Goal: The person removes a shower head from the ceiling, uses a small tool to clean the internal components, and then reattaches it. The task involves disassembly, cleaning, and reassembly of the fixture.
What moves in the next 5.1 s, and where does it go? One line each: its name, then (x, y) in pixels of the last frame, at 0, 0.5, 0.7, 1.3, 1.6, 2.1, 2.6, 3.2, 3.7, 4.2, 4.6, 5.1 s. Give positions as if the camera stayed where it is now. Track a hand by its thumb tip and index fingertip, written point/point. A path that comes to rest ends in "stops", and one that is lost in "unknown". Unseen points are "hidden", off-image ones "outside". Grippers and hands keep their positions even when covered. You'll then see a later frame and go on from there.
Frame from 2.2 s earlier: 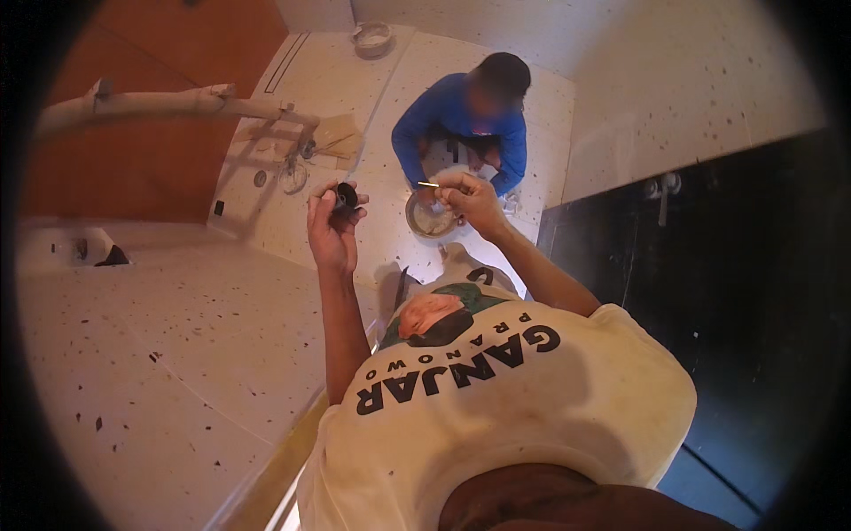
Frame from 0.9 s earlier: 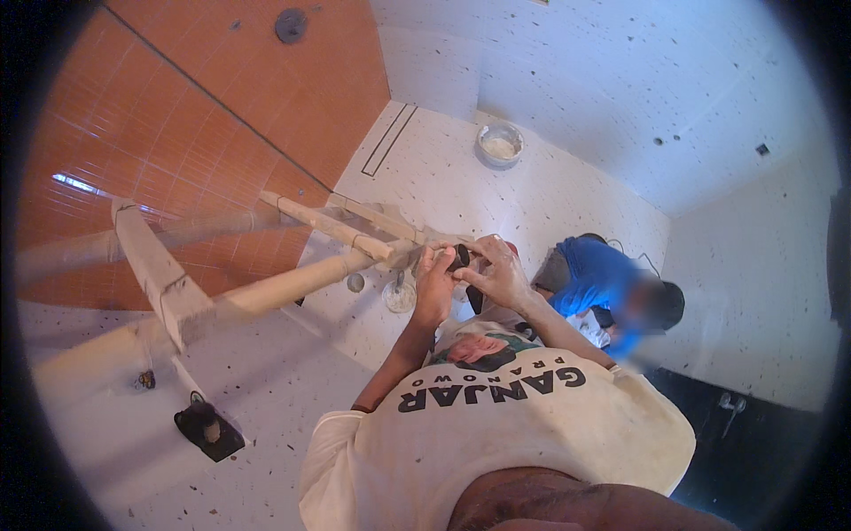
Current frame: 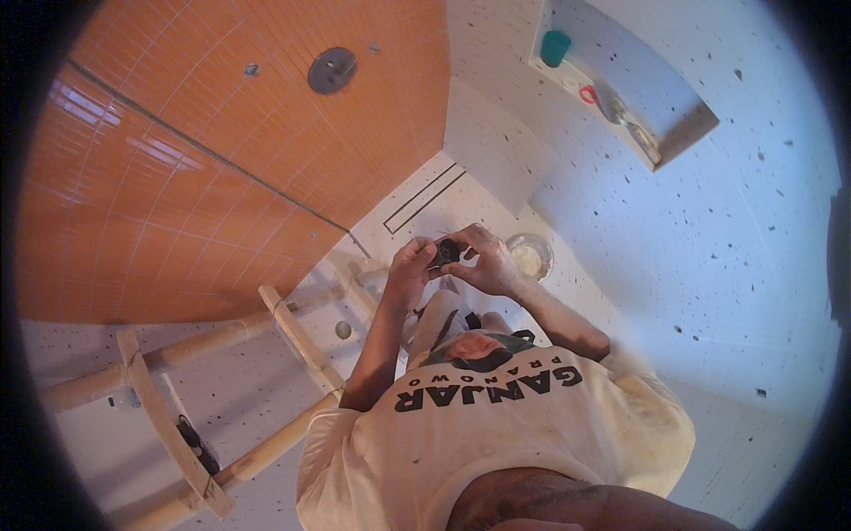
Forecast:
round metal shower valve handle: (447, 251) (402, 166) (399, 148) (384, 102) (376, 92) (361, 88) (353, 87) (361, 84) (356, 85) (361, 82) (379, 66) (448, 47)
left hand: (429, 244)/(434, 247) (384, 162)/(395, 166) (379, 148)/(389, 151) (370, 105)/(374, 112) (363, 96)/(366, 100) (348, 92)/(351, 98) (336, 91)/(346, 97) (349, 92)/(352, 94) (348, 101)/(355, 100) (345, 93)/(359, 89) (363, 71)/(385, 65) (434, 43)/(457, 45)
right hand: (449, 270)/(450, 242) (412, 181)/(406, 157) (405, 160)/(399, 137) (393, 108)/(384, 93) (384, 96)/(377, 85) (368, 93)/(363, 80) (359, 95)/(354, 79) (369, 89)/(361, 74) (363, 88)/(354, 74) (365, 88)/(359, 73) (392, 71)/(396, 67) (453, 64)/(457, 61)

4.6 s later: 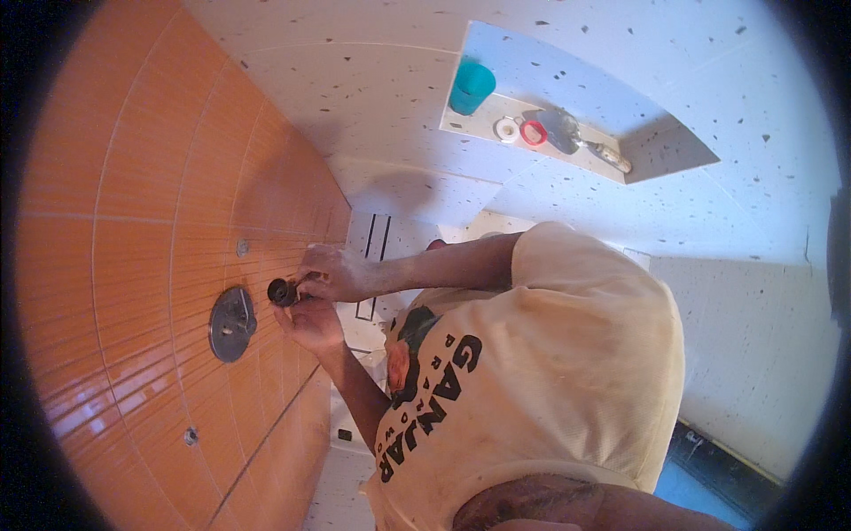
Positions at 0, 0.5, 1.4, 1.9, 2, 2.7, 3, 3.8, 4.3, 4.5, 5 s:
round metal shower valve handle: (282, 292) (338, 199) (334, 237) (316, 251) (305, 259) (248, 323) (236, 319) (229, 316) (223, 320) (220, 322) (210, 324)
small thin hex key: hidden hidden hidden (487, 129) (475, 128) (374, 215) (359, 225) (358, 227) (354, 233) (349, 238) (330, 246)
left hand: (269, 308)/(283, 280) (319, 211)/(349, 189) (315, 248)/(331, 229) (297, 265)/(310, 246) (289, 273)/(300, 255) (251, 330)/(248, 323) (242, 323)/(235, 323) (232, 307)/(227, 314) (226, 312)/(223, 321) (223, 314)/(220, 323) (215, 319)/(211, 325)
right hand: (306, 292)/(301, 277) (363, 219)/(362, 209) (477, 125)/(479, 128) (487, 137)/(485, 131) (480, 145)/(477, 138) (386, 213)/(377, 211) (374, 222)/(364, 222) (374, 227)/(364, 227) (370, 233)/(361, 232) (366, 240)/(355, 239) (350, 249)/(338, 249)

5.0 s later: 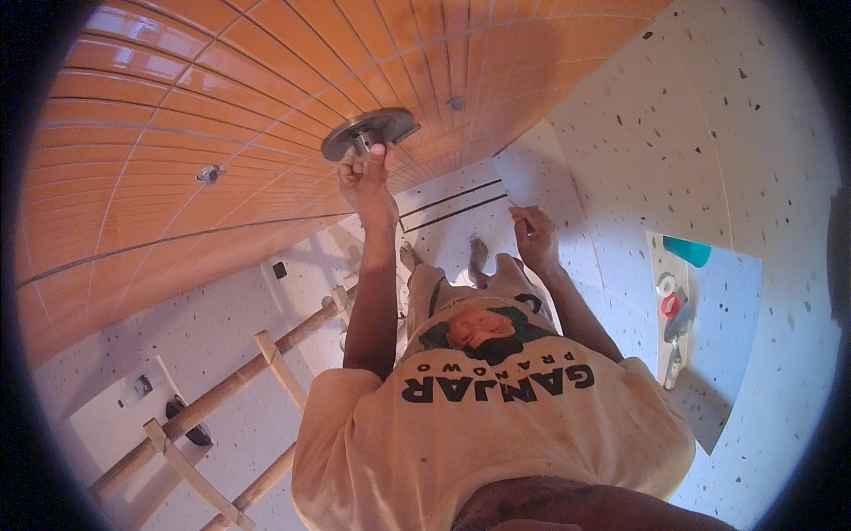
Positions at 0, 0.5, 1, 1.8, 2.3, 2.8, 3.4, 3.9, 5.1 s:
round metal shower valve handle: (366, 143) (359, 136) (352, 130) (347, 125) (347, 133) (346, 132) (346, 127) (347, 128) (317, 159)
small thin hex key: (511, 203) (498, 194) (491, 189) (372, 112) (352, 111) hidden hidden hidden (346, 172)
left hand: (379, 147)/(362, 142) (373, 140)/(357, 135) (369, 130)/(347, 127) (365, 129)/(340, 125) (365, 139)/(339, 134) (367, 140)/(340, 134) (367, 132)/(343, 127) (367, 132)/(344, 128) (352, 162)/(295, 145)
right hand: (520, 222)/(514, 212) (507, 211)/(501, 203) (500, 204)/(494, 196) (390, 111)/(386, 104) (370, 118)/(364, 106) (367, 122)/(358, 109) (371, 122)/(360, 111) (369, 122)/(358, 109) (373, 181)/(364, 170)

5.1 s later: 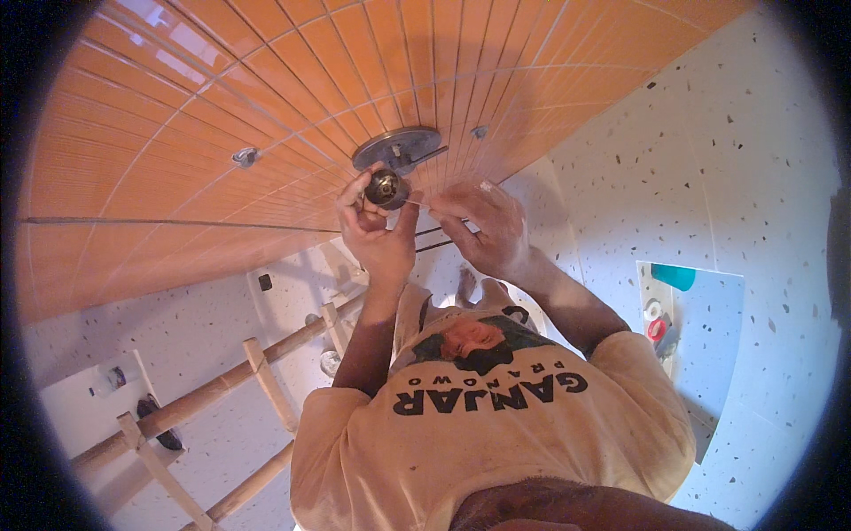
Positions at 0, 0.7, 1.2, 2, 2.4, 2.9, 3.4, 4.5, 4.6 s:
round metal shower valve handle: (386, 189) (394, 200) (392, 198) (388, 202) (392, 204) (386, 202) (378, 202) (378, 200) (389, 206)
small thin hex key: (422, 204) (419, 211) (420, 210) (415, 210) (419, 208) (414, 211) (404, 212) (411, 208) (416, 209)
left hand: (415, 195)/(368, 173) (426, 205)/(374, 190) (425, 202)/(373, 189) (415, 205)/(369, 194) (418, 210)/(375, 197) (412, 211)/(371, 194) (405, 210)/(359, 193) (407, 212)/(361, 194) (412, 216)/(369, 199)
right hand: (443, 214)/(440, 204) (440, 225)/(443, 216) (437, 222)/(442, 216) (429, 220)/(434, 215) (433, 216)/(433, 218) (432, 218)/(425, 215) (427, 229)/(422, 218) (427, 219)/(426, 204) (436, 219)/(432, 206)

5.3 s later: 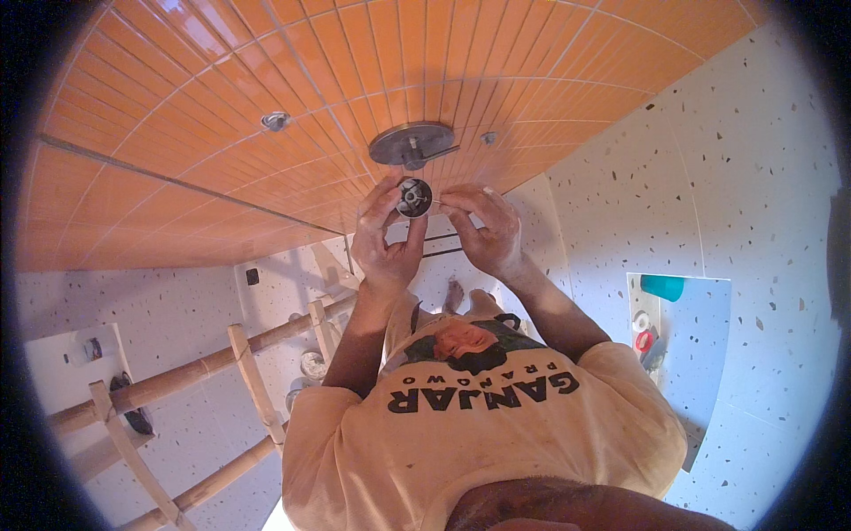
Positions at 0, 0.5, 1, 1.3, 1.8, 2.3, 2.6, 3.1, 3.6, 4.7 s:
round metal shower valve handle: (414, 198) (412, 201) (411, 193) (416, 189) (420, 188) (421, 171) (416, 164) (412, 156) (408, 153) (415, 156)
small thin hex key: (435, 202) (434, 203) (435, 203) (439, 202) (443, 201) (441, 181) (437, 167) (430, 155) hidden (428, 151)
left hand: (425, 211)/(398, 190) (422, 214)/(396, 192) (425, 208)/(398, 182) (430, 208)/(400, 175) (436, 206)/(407, 173) (431, 188)/(411, 161) (422, 177)/(408, 157) (415, 168)/(404, 152) (414, 162)/(400, 151) (424, 164)/(409, 150)
right hand: (450, 210)/(448, 198) (445, 209)/(438, 206) (446, 206)/(437, 203) (452, 210)/(451, 201) (459, 211)/(457, 200) (451, 188)/(449, 179) (444, 169)/(443, 163) (436, 157)/(436, 151) (427, 153)/(427, 148) (432, 157)/(433, 150)

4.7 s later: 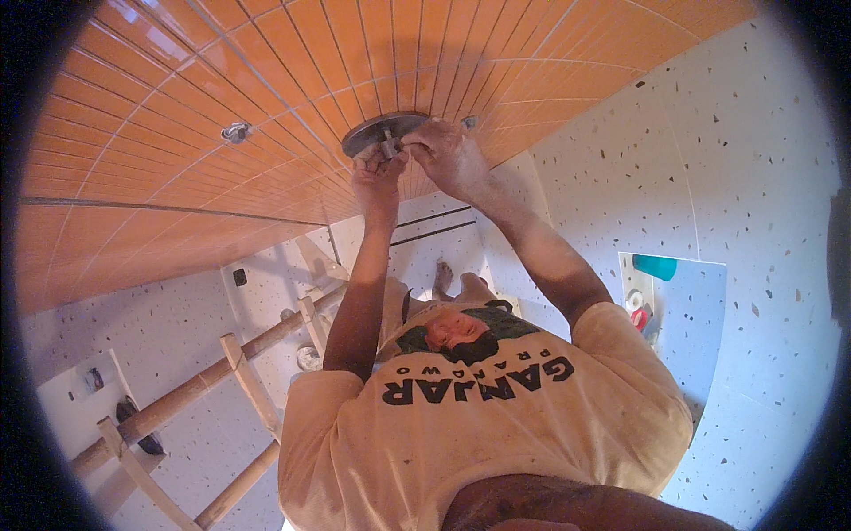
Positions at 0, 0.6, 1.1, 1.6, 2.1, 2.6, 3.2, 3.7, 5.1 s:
small thin hex key: (404, 143) (420, 147) (433, 157) (439, 162) (442, 163) (425, 141) hidden hidden hidden
right hand: (409, 149)/(410, 142) (439, 153)/(436, 144) (447, 163)/(444, 153) (451, 166)/(451, 157) (455, 167)/(455, 160) (447, 147)/(441, 137) (412, 138)/(406, 129) (411, 149)/(399, 134) (405, 144)/(397, 133)

